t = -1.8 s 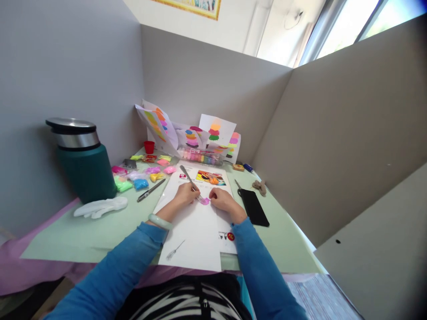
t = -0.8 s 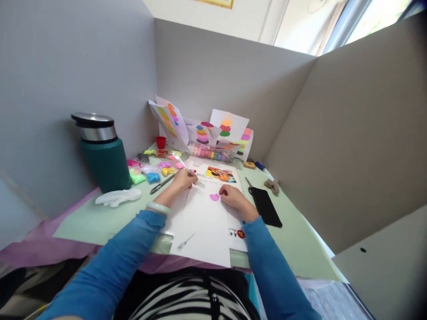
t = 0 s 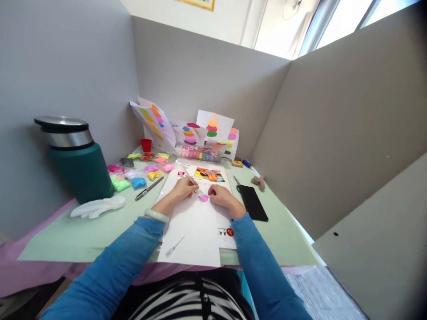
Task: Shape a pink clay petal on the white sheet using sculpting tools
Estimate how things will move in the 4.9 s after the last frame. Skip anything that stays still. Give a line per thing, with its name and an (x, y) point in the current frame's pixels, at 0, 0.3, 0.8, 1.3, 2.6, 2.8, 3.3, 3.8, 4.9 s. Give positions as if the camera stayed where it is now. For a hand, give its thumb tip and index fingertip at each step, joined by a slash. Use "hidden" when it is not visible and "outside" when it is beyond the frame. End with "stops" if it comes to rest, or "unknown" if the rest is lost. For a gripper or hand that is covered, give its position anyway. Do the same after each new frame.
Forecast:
metal sculpting fork: (192, 180) (191, 177) (188, 171) (219, 175) (226, 178) (225, 177) (225, 180) (224, 180) (220, 179)
white paper sheet: (193, 226) (193, 226) (192, 224) (192, 225) (204, 224) (202, 223) (205, 218) stops
left hand: (197, 187)/(197, 188) (198, 189)/(199, 189) (194, 180)/(196, 185) (204, 187)/(204, 192) (193, 199)/(190, 194) (191, 195)/(192, 192) (194, 192)/(194, 190) stops
right hand: (213, 197)/(209, 195) (213, 196)/(209, 195) (213, 195)/(209, 194) (217, 174)/(211, 180) (216, 183)/(213, 184) (215, 183)/(213, 184) (217, 185)/(214, 185) (216, 185)/(213, 187) (214, 185)/(211, 187)

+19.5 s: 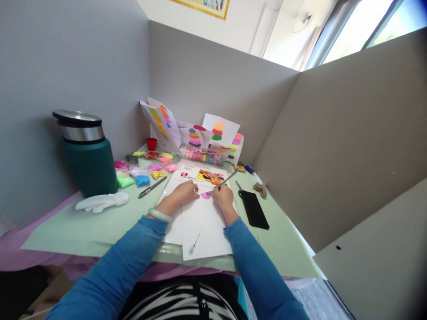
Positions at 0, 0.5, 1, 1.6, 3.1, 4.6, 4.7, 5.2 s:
metal sculpting fork: (223, 183) (225, 184) (227, 183) (208, 176) (197, 179) (194, 180) (194, 180) (189, 179)
white paper sheet: (205, 221) (205, 221) (205, 221) (205, 221) (201, 225) (196, 224) stops
left hand: (197, 195)/(197, 192) (197, 195)/(197, 192) (197, 195)/(197, 192) (203, 193)/(206, 191) (203, 189)/(204, 190) (199, 190)/(200, 190) (198, 190)/(200, 190) (195, 188)/(196, 190)
right hand: (217, 187)/(216, 188) (219, 188)/(218, 188) (220, 186)/(219, 188) (208, 185)/(205, 186) (215, 196)/(213, 195) stops

